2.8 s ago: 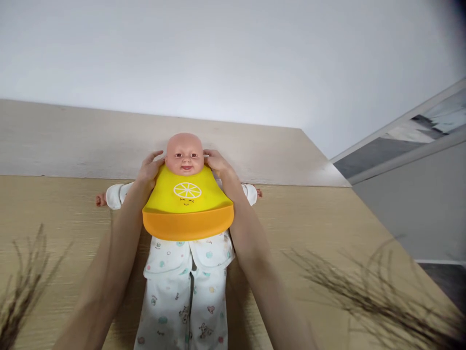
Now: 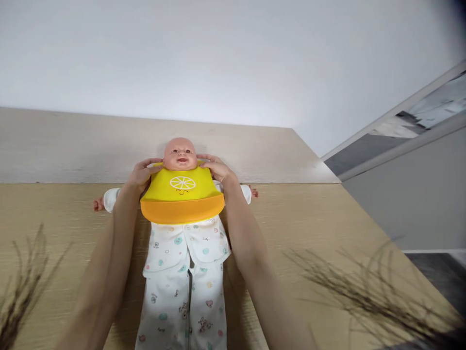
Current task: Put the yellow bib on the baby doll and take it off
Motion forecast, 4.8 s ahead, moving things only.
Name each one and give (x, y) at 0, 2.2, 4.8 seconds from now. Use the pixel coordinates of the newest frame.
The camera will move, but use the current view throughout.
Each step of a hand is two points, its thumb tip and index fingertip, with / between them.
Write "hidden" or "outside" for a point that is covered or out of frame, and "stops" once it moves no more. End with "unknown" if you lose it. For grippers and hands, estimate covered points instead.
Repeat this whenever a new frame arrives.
baby doll in white pajamas: (184, 244) (178, 252) (178, 246)
left hand: (165, 169)/(162, 161) (151, 213)/(136, 199) (105, 206)/(106, 205)
right hand: (198, 167)/(194, 156) (207, 209)/(216, 192) (245, 197)/(246, 193)

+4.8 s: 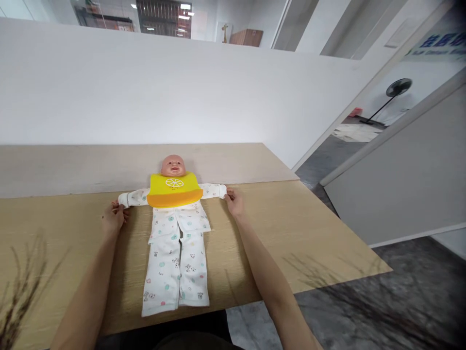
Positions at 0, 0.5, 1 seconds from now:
right hand: (225, 193)/(225, 191) (218, 207)/(216, 202) (206, 233)/(200, 213)

